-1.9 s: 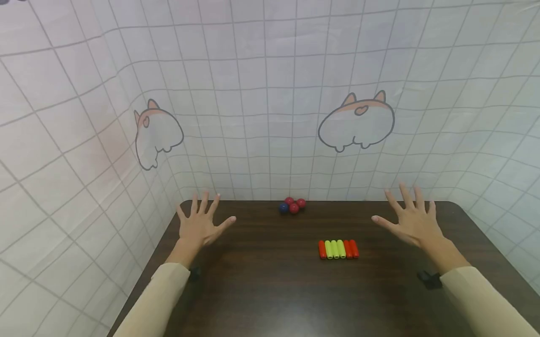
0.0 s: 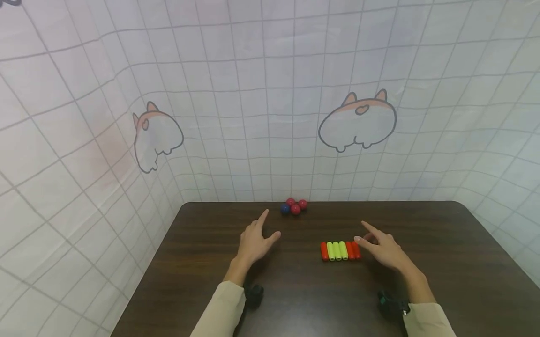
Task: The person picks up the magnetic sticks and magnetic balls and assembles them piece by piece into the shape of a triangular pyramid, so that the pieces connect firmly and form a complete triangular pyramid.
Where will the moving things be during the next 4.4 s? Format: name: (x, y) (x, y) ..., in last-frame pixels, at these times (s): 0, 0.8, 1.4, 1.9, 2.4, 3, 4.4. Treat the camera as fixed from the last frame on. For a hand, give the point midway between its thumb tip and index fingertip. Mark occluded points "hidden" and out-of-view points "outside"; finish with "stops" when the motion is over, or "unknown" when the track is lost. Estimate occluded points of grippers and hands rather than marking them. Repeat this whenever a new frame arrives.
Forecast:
blue magnetic ball: (285, 209) (285, 209) (285, 209) (285, 208) (285, 207) (285, 209) (285, 230)
red magnetic stick: (356, 250) (358, 247) (362, 244) (365, 240) (367, 238) (368, 238) (329, 234)
left hand: (273, 218) (280, 211) (284, 207) (285, 207) (286, 206) (284, 207) (286, 228)
right hand: (354, 228) (354, 238) (357, 239) (361, 238) (362, 237) (363, 236) (324, 233)

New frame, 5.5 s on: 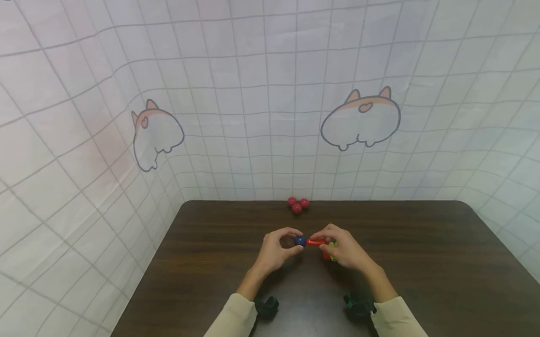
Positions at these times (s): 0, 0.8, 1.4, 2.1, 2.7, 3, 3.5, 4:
blue magnetic ball: (300, 241) (298, 242) (293, 246) (278, 243) stops
red magnetic stick: (316, 242) (314, 242) (309, 246) (292, 242) stops
left hand: (300, 238) (301, 239) (298, 244) (282, 241) stops
right hand: (313, 240) (314, 240) (309, 242) (321, 233) (319, 226) (310, 213) (297, 207) (292, 206)

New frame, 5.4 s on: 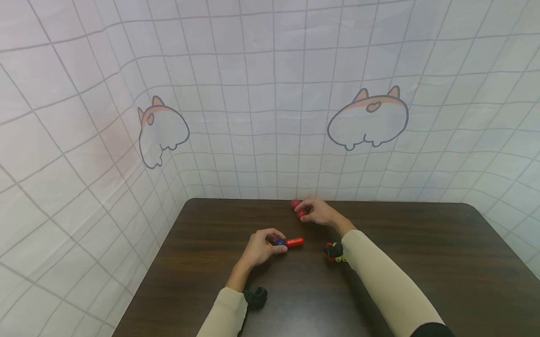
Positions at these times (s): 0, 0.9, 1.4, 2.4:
red magnetic ball: (302, 214) (312, 219) (315, 224) (308, 235)
right hand: (296, 213) (306, 219) (309, 224) (303, 234)

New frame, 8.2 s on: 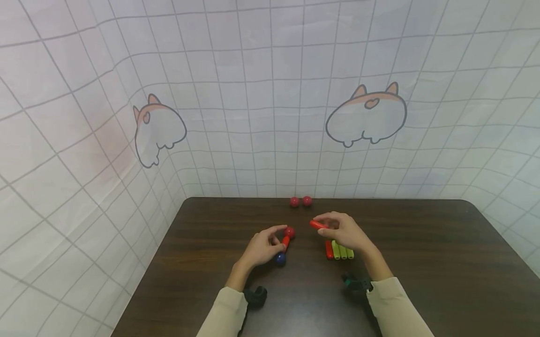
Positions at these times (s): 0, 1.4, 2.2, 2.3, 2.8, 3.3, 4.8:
blue magnetic ball: (281, 259) (281, 260) (289, 269) (291, 270) (295, 269) (298, 269) (299, 268)
red magnetic stick: (285, 243) (286, 243) (288, 252) stops
red magnetic ball: (289, 232) (289, 232) (285, 238) (285, 239) (284, 240) stops
red magnetic stick: (320, 226) (301, 237) (299, 240) stops
right hand: (313, 224) (297, 235) (298, 238) (298, 238) (297, 240) (297, 239) (317, 212)

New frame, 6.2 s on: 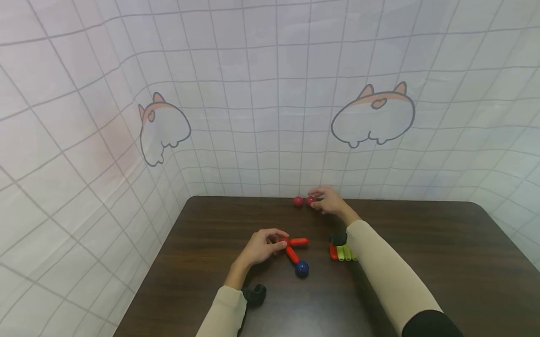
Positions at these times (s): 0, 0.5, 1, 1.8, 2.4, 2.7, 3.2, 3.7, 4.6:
red magnetic ball: (311, 201) (315, 204) (323, 210) (325, 221) (320, 232) (317, 237) (313, 239) stops
right hand: (308, 198) (312, 204) (319, 209) (320, 220) (315, 231) (312, 234) (309, 236) stops

